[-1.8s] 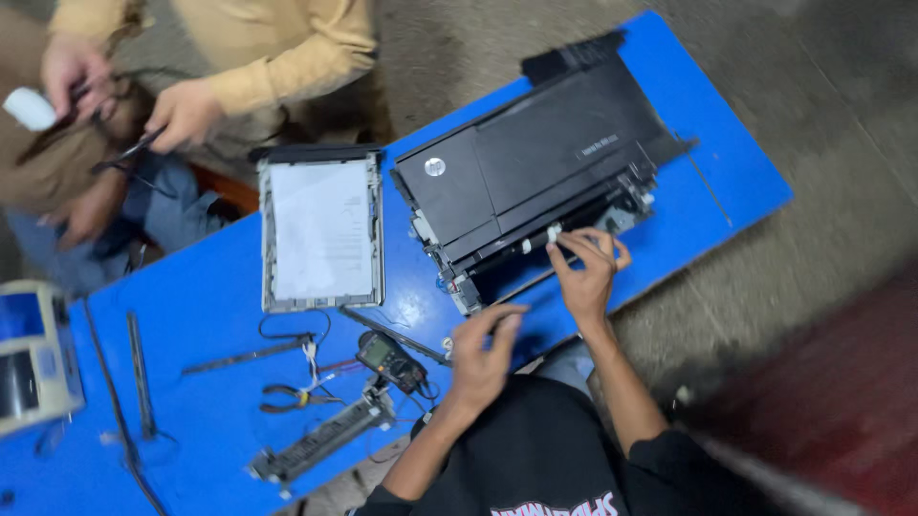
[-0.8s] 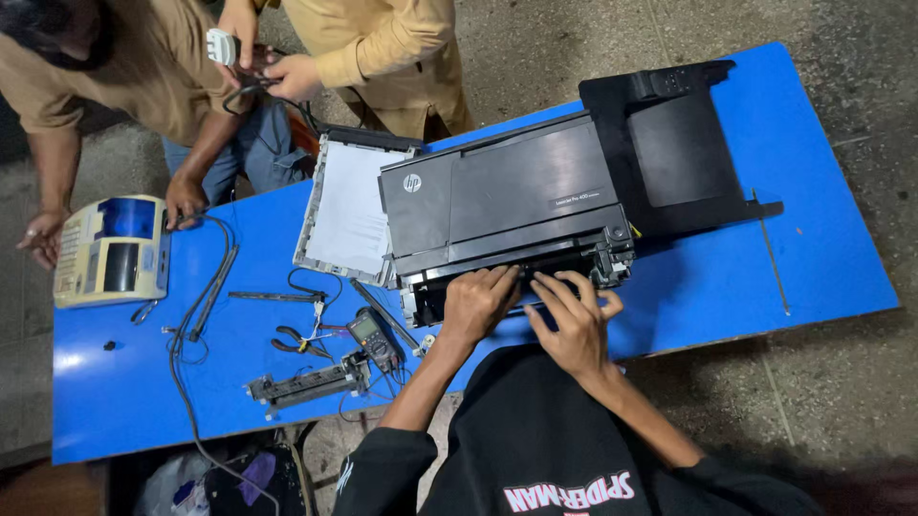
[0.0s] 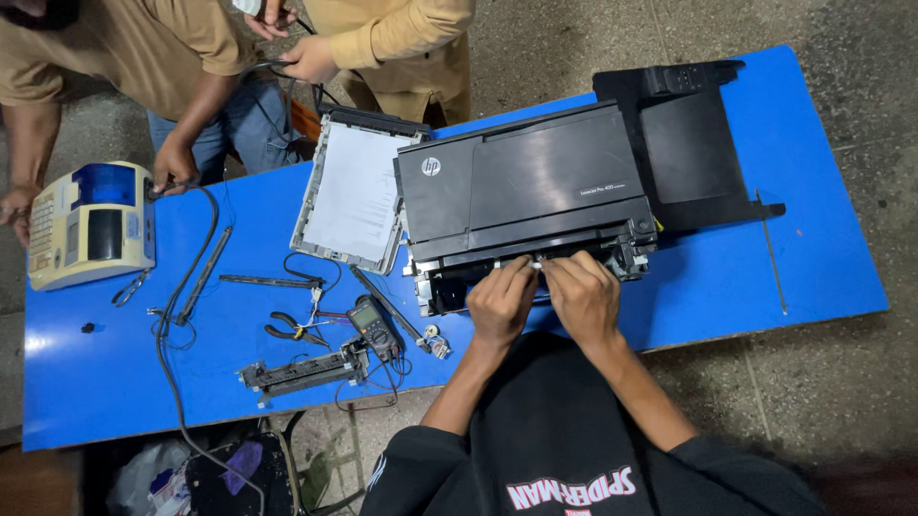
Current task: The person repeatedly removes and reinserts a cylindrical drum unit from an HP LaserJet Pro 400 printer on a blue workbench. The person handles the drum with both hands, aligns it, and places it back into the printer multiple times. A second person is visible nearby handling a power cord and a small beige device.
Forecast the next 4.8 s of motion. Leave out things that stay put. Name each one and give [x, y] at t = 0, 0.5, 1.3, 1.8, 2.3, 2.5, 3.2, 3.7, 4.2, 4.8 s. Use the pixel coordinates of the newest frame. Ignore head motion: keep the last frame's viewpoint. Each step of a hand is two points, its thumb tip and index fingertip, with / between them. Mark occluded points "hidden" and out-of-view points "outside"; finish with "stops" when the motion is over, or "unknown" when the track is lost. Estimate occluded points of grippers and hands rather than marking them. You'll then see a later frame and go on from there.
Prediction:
black roller with white end caps: [521, 262] [513, 263] [511, 263] [512, 263] [509, 270] [511, 271] [521, 271] [522, 270] [544, 278] [504, 339]
left hand: [535, 272]/[528, 266] [533, 271]/[503, 255] [526, 264]/[511, 248] [528, 266]/[509, 254] [497, 301]/[483, 284] [498, 296]/[490, 284] [502, 299]/[496, 274] [523, 305]/[500, 274] [539, 322]/[519, 288] [493, 344]/[489, 323]
right hand: [545, 267]/[542, 259] [541, 267]/[547, 264] [542, 267]/[545, 259] [537, 266]/[537, 255] [532, 276]/[534, 262] [526, 286]/[535, 264] [527, 281]/[540, 263] [531, 280]/[535, 255] [549, 287]/[557, 263] [507, 353]/[505, 335]

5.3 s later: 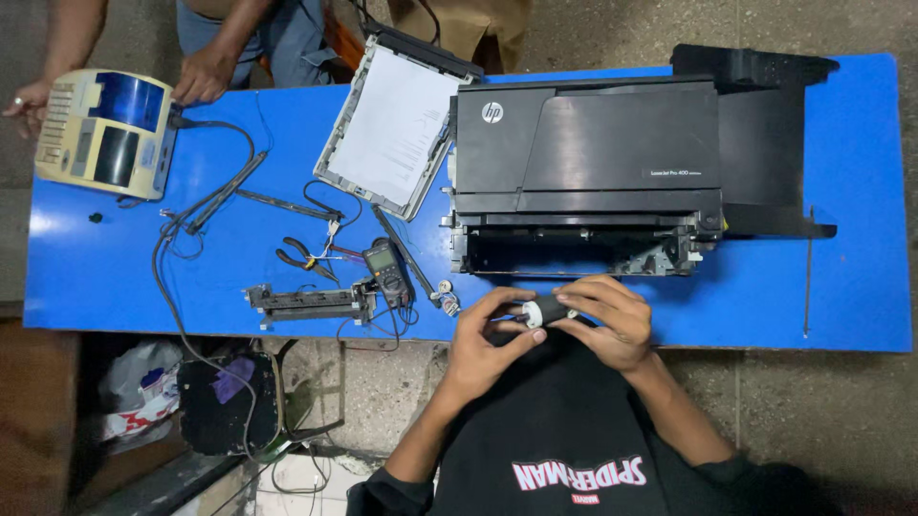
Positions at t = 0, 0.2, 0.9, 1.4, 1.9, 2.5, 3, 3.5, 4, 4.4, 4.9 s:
black roller with white end caps: [549, 308] [537, 314] [535, 313] [548, 318] [582, 283] [565, 295] [565, 301] [553, 301] [559, 316] [565, 321] [561, 311]
left hand: [543, 335]/[533, 293] [545, 329]/[538, 301] [540, 332]/[532, 299] [547, 335]/[535, 305] [515, 313]/[498, 292] [552, 327]/[540, 291] [546, 316]/[540, 286] [539, 320]/[528, 301] [537, 323]/[540, 296] [539, 333]/[542, 301] [546, 320]/[545, 288]
right hand: [551, 322]/[563, 294] [552, 329]/[564, 300] [565, 332]/[567, 301] [559, 330]/[552, 308] [585, 290]/[589, 265] [568, 315]/[569, 276] [561, 322]/[568, 285] [548, 318]/[555, 282] [559, 327]/[569, 300] [565, 339]/[577, 312] [553, 326]/[576, 301]

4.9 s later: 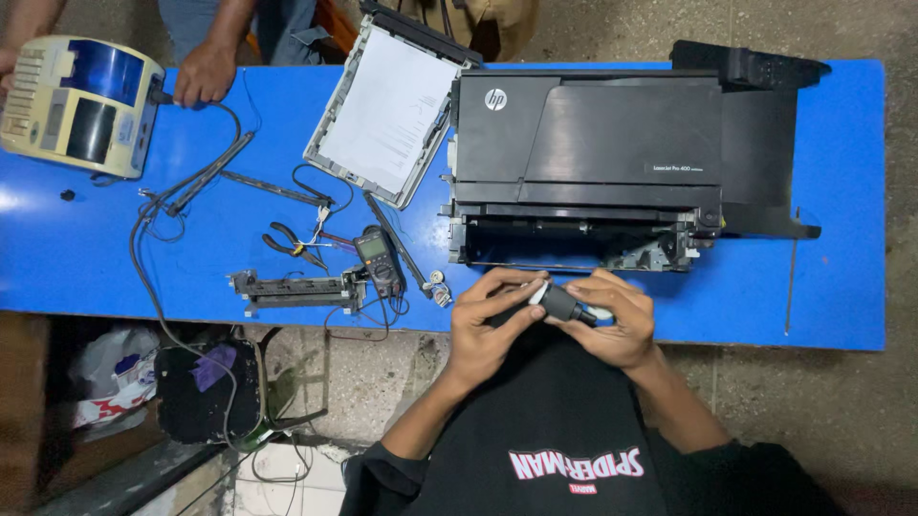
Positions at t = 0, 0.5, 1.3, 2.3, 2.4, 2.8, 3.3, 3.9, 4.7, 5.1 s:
black roller with white end caps: [559, 302] [529, 263] [550, 268] [556, 285] [557, 285] [554, 272] [554, 274] [580, 249] [591, 260] [578, 264]
left hand: [544, 311]/[545, 278] [539, 283]/[515, 238] [541, 275]/[529, 245] [559, 303]/[529, 290] [558, 304]/[531, 289] [566, 303]/[537, 259] [530, 271]/[535, 258] [566, 286]/[560, 239] [564, 280]/[582, 271] [547, 262]/[577, 273]
right hand: [549, 317]/[574, 292] [569, 300]/[598, 264] [560, 299]/[576, 271] [564, 305]/[575, 272] [563, 305]/[575, 271] [562, 294]/[586, 264] [551, 297]/[576, 278] [595, 274]/[609, 253] [579, 267]/[591, 238] [584, 284]/[584, 249]

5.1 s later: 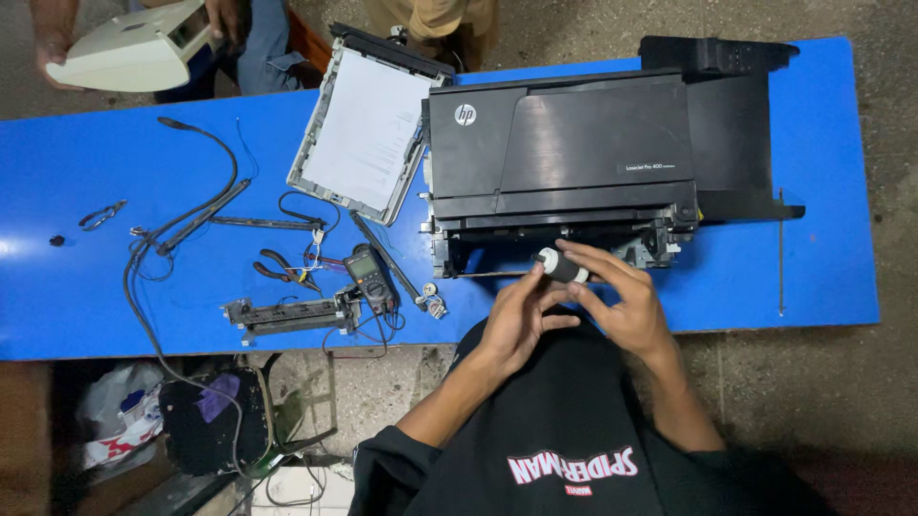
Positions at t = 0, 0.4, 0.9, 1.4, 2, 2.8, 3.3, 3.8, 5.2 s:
black roller with white end caps: [565, 267] [564, 260] [561, 248] [553, 246] [543, 241] [538, 238] [536, 238] [536, 238] [543, 234]
left hand: [535, 267]/[566, 275] [531, 259]/[530, 247] [545, 275]/[539, 251] [553, 280]/[533, 242] [550, 279]/[522, 240] [542, 283]/[510, 240] [540, 282]/[509, 240] [546, 250]/[541, 233] [564, 247]/[549, 247]
right hand: [572, 286]/[568, 252] [580, 278]/[594, 247] [573, 263]/[583, 249] [566, 263]/[578, 248] [559, 251]/[566, 241] [562, 257]/[563, 253] [557, 261]/[563, 266] [557, 264]/[565, 268] [564, 262]/[570, 242]

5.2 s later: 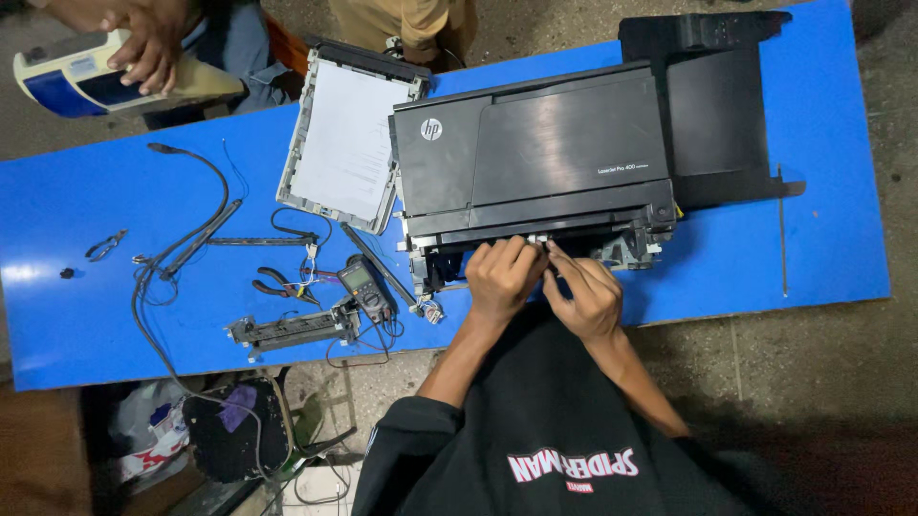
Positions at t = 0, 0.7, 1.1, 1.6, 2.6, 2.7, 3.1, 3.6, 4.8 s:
black roller with white end caps: [525, 242] [521, 242] [518, 245] [512, 249] [526, 262] [531, 264] [530, 278] [540, 271] [507, 249]
left hand: [548, 254]/[532, 256] [543, 257]/[524, 263] [539, 254]/[521, 262] [511, 270]/[487, 280] [514, 285]/[499, 280] [526, 289]/[502, 264] [531, 294]/[516, 253] [514, 288]/[511, 258] [484, 322]/[474, 277]
right hand: [550, 268]/[553, 248] [553, 267]/[547, 240] [546, 268]/[545, 238] [542, 253]/[541, 242] [555, 272]/[556, 256] [553, 276]/[556, 262] [531, 313]/[539, 281] [534, 291]/[580, 248] [511, 265]/[537, 272]

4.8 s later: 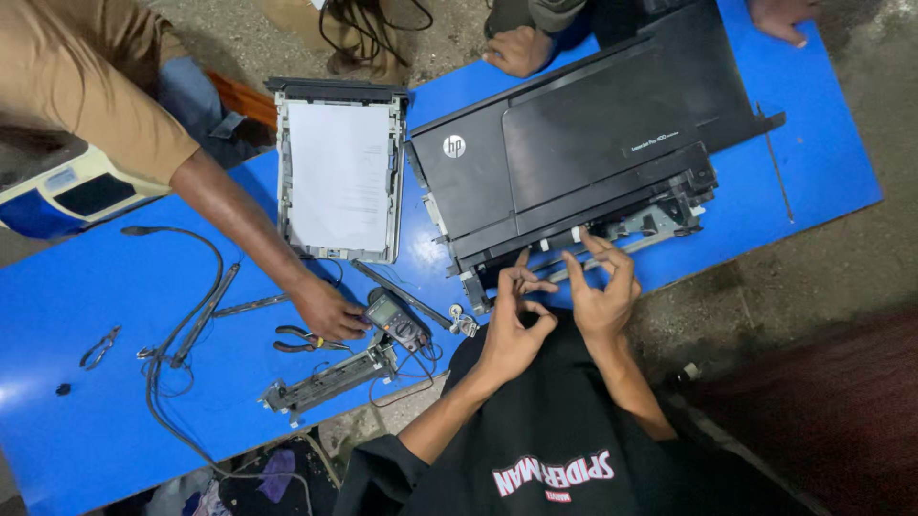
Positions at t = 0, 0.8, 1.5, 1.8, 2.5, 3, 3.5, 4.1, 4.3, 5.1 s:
black roller with white end caps: [561, 239] [571, 236] [567, 243] [566, 242] [567, 243] [571, 243] [592, 239] [606, 254] [611, 279] [593, 283]
left hand: [556, 317]/[537, 275] [581, 262]/[581, 239] [573, 284]/[559, 259] [570, 283]/[558, 260] [570, 285]/[551, 257] [571, 281]/[550, 251] [599, 293]/[577, 260] [601, 311]/[585, 297] [600, 312]/[584, 286] [598, 305]/[581, 276]
right hand: [565, 255]/[597, 255] [590, 251]/[613, 270] [577, 248]/[595, 243] [581, 248]/[594, 245] [587, 247]/[602, 249] [587, 252]/[603, 256] [586, 265]/[616, 242] [603, 278]/[631, 246] [642, 277]/[615, 253] [583, 303]/[614, 262]

